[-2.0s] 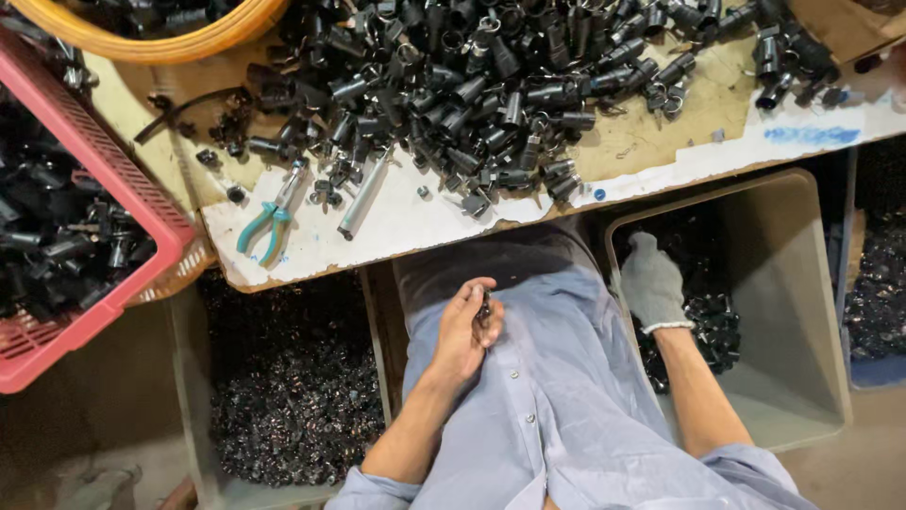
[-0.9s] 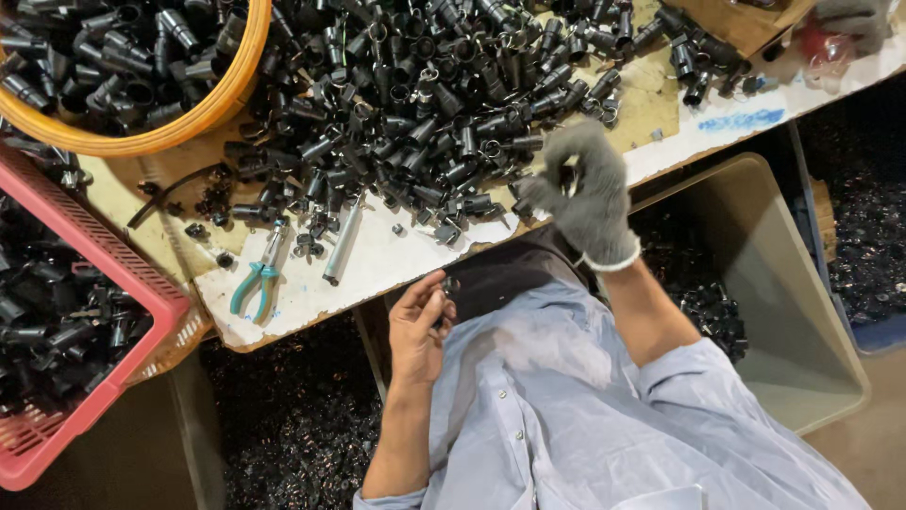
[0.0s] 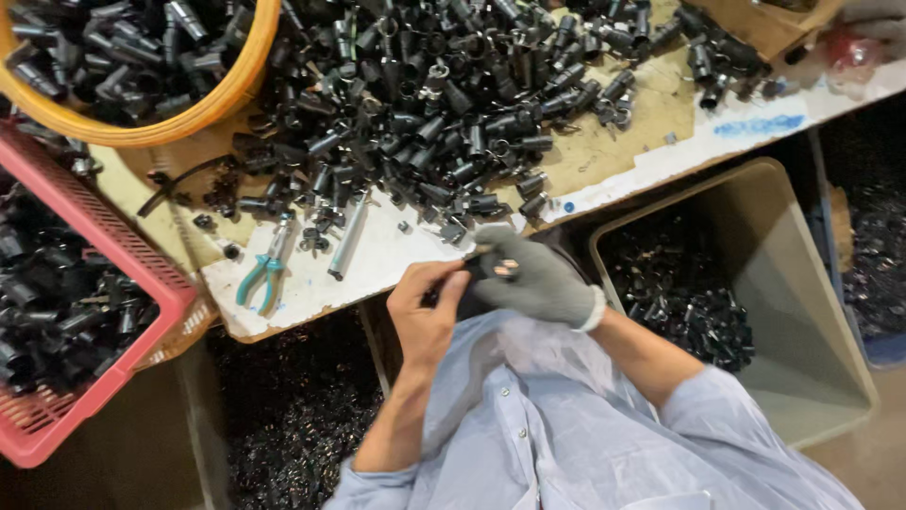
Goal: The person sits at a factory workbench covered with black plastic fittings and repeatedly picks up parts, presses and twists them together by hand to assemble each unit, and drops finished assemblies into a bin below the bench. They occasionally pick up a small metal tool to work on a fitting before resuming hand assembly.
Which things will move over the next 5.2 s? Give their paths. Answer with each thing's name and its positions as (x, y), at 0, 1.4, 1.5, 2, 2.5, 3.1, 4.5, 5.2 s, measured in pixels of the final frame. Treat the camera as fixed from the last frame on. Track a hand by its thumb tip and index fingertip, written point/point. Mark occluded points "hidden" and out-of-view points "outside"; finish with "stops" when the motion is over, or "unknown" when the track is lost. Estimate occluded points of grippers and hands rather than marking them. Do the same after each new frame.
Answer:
black plastic fitting: (503, 268) (471, 282) (474, 282) (508, 266) hidden hidden hidden hidden
black plastic fitting: hidden hidden hidden hidden hidden (526, 130) (510, 260) (522, 294)
handful of small black inserts: hidden hidden hidden hidden hidden hidden (370, 341) (445, 294)
left hand: (453, 277)/(450, 266) (464, 283)/(457, 276) (470, 284)/(465, 275) (438, 295)/(434, 287) (371, 320)/(344, 325) (369, 323)/(353, 323) (344, 322)/(351, 310) (424, 268)/(438, 255)
right hand: (503, 282)/(489, 245) (463, 286)/(467, 257) (467, 290)/(468, 260) (507, 285)/(496, 261) (570, 227)/(568, 215) (502, 135)/(509, 113) (482, 263)/(494, 257) (494, 293)/(507, 287)

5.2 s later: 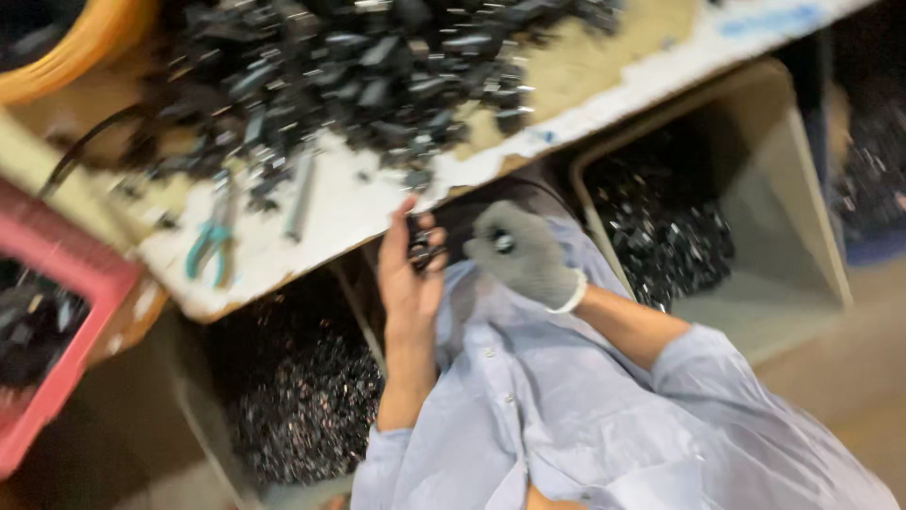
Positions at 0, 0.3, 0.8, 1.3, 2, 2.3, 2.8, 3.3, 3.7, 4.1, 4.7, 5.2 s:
black plastic fitting: (503, 242) (475, 241) (456, 267) (461, 266) hidden hidden hidden hidden hidden hidden hidden hidden
handful of small black inserts: (420, 246) (389, 269) (420, 271) (428, 271) (456, 266) (445, 279) (389, 269) (405, 264) (413, 255) (447, 291) (445, 282) (408, 265)
black plastic fitting: hidden hidden hidden hidden hidden hidden (477, 78) (443, 242) (452, 233) hidden hidden hidden
left hand: (395, 221)/(409, 204) (371, 253)/(371, 246) (452, 261)/(442, 258) (464, 262)/(461, 250) (442, 243)/(460, 239) (442, 258)/(443, 255) (388, 253)/(385, 245) (438, 244)/(434, 232) (442, 237)/(432, 224) (428, 252)/(444, 252) (428, 259)/(439, 244) (396, 243)/(399, 236)
right hand: (473, 243)/(486, 235) (451, 247)/(465, 233) (462, 283)/(441, 237) (464, 265)/(441, 224) (513, 147)/(507, 122) (431, 111)/(431, 77) (488, 48)/(459, 58) (437, 245)/(420, 207) (451, 235)/(429, 196) (579, 174)/(579, 158) (470, 52)/(467, 45) (493, 126)/(483, 107)

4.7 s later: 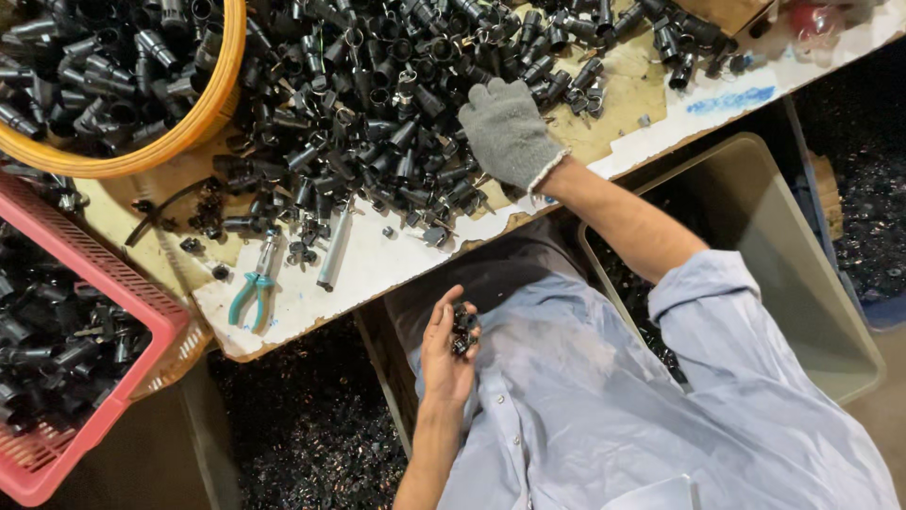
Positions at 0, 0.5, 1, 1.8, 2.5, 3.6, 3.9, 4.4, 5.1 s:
handful of small black inserts: (462, 331) (427, 313) (429, 296) (430, 313) (428, 296) (354, 234) (352, 235) (361, 246) (361, 246)
black plastic fitting: hidden (507, 171) (463, 287) (461, 301) (459, 291) (505, 253) (504, 251) (509, 247) (479, 278)
left hand: (445, 309)/(455, 296) (416, 293)/(419, 287) (461, 286)/(454, 276) (458, 303)/(454, 295) (456, 288)/(452, 277) (377, 226)/(363, 209) (381, 220)/(359, 201) (437, 266)/(425, 245) (479, 299)/(480, 291)
right hand: (482, 131)/(479, 126) (500, 183)/(491, 169) (464, 297)/(448, 267) (459, 306)/(456, 289) (458, 288)/(447, 263) (478, 254)/(490, 248) (478, 250)/(491, 244) (482, 246)/(488, 241) (466, 303)/(461, 287)

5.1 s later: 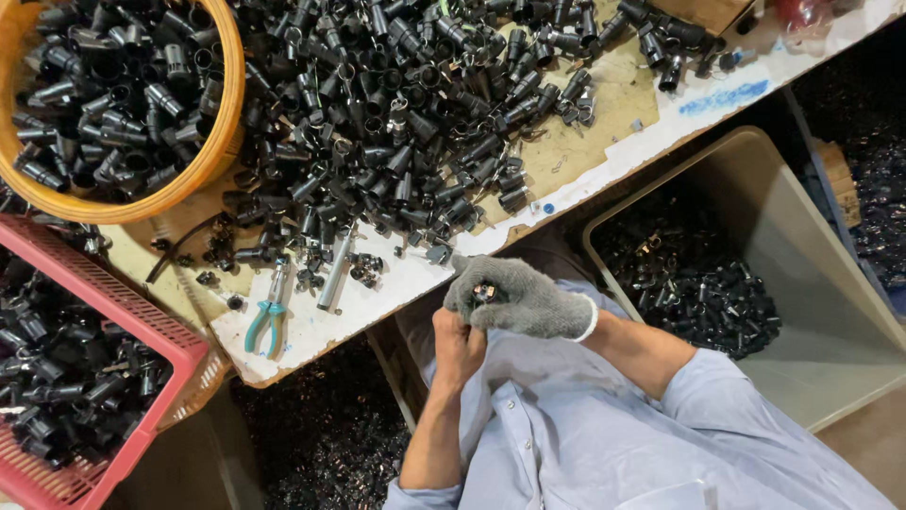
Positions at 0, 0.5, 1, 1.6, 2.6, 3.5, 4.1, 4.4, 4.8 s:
silver metal screwdriver: (335, 271) (335, 271) (335, 271) (335, 271) (335, 271) (335, 271) (335, 271) (328, 266) (279, 291)
black plastic fitting: (484, 293) (543, 258) (562, 271) (508, 306) (556, 264) (557, 269) (542, 267) (528, 274) (530, 268)
left hand: (487, 313)/(488, 305) (498, 304)/(472, 285) (455, 303)/(443, 295) (506, 308)/(502, 299) (405, 308)/(399, 298) (395, 312)/(387, 305) (352, 283)/(339, 274) (327, 287)/(313, 282) (297, 323)/(280, 315)
right hand: (470, 320)/(465, 304) (539, 254)/(524, 244) (544, 278)/(546, 251) (503, 308)/(499, 284) (555, 274)/(548, 263) (545, 276)/(540, 253) (519, 277)/(524, 247) (509, 278)/(514, 254) (507, 275)/(514, 242)

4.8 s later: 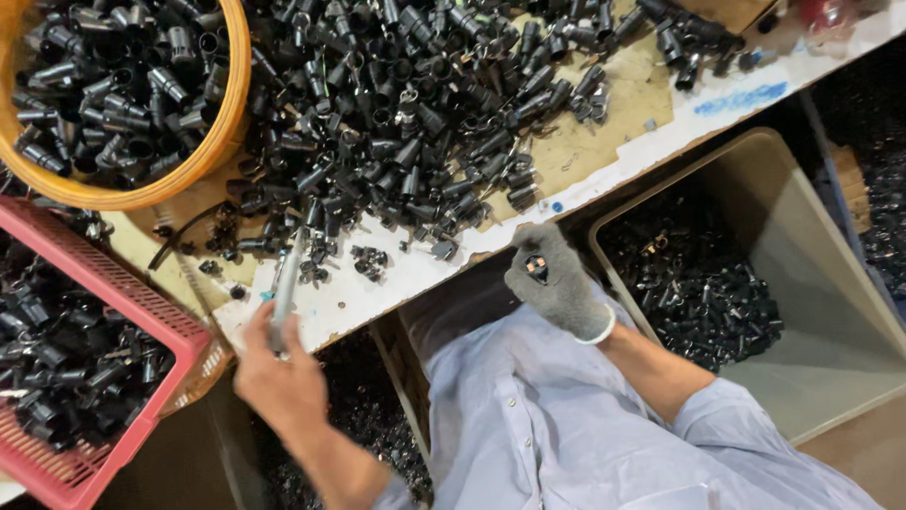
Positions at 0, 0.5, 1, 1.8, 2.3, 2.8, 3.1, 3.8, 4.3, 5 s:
silver metal screwdriver: (286, 290) (456, 315) (439, 332) (436, 322) (493, 302) (487, 302) (469, 312) (441, 315) (476, 304) (311, 266)
black plastic fitting: (535, 266) (550, 265) (546, 268) (533, 279) (555, 262) (556, 277) (558, 284) (543, 249) (536, 271) (595, 249)
small black contact insert: hidden (549, 261) (545, 265) (532, 277) (553, 258) (532, 269) (514, 284) (479, 281) (521, 272) (570, 240)
left hand: (299, 314)/(282, 306) (469, 337)/(466, 311) (439, 362)/(470, 322) (430, 345)/(468, 312) (498, 335)/(499, 305) (511, 316)/(493, 283) (492, 324)/(475, 294) (467, 324)/(446, 296) (486, 318)/(474, 287) (395, 290)/(374, 273)
right hand: (512, 273)/(520, 240) (621, 259)/(530, 220) (603, 271)/(525, 225) (578, 271)/(509, 245) (597, 244)/(534, 248) (625, 277)/(542, 243) (554, 275)/(544, 250) (511, 251)/(527, 198) (523, 282)/(514, 254) (557, 254)/(563, 240)

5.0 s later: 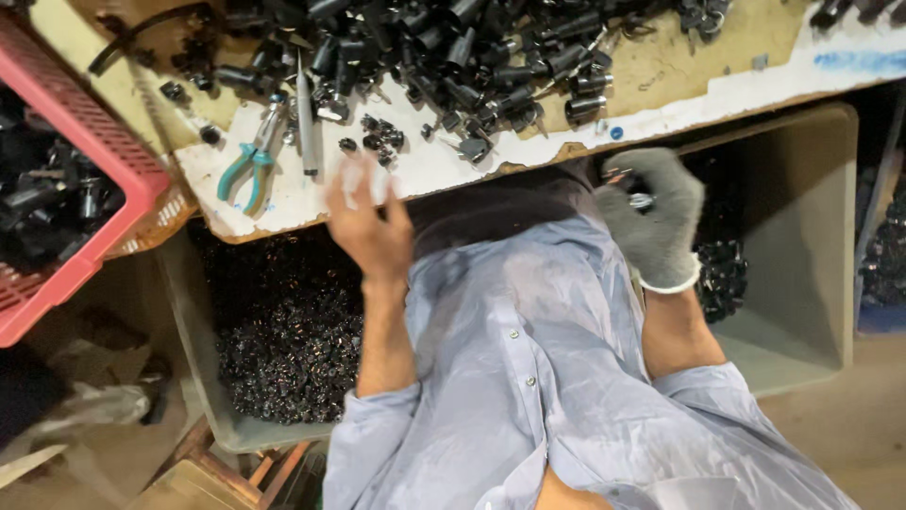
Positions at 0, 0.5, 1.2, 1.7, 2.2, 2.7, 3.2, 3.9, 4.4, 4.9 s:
handful of small black inserts: (381, 139) (381, 139) (381, 139) (381, 139) (381, 139) (381, 139) (386, 143) (352, 154) (477, 249) (457, 237)
black plastic fitting: (638, 194) (509, 232) (534, 245) (534, 244) (543, 227) (535, 235) hidden hidden hidden hidden
small black contact insert: (614, 177) (496, 235) hidden hidden hidden hidden hidden hidden hidden hidden
left hand: (398, 180)/(379, 155) (495, 242)/(490, 221) (534, 250)/(527, 238) (532, 247)/(532, 232) (541, 234)/(540, 221) (533, 238)/(534, 224) (442, 160)/(412, 119) (373, 120)/(381, 112) (473, 212)/(491, 206) (446, 208)/(454, 201)
right hand: (594, 188)/(607, 174) (500, 254)/(506, 214) (535, 256)/(519, 199) (531, 256)/(519, 195) (543, 233)/(531, 180) (533, 235)/(522, 182) (619, 203)/(614, 199) (603, 122)/(613, 98) (550, 83)/(540, 55) (495, 77)/(488, 58)

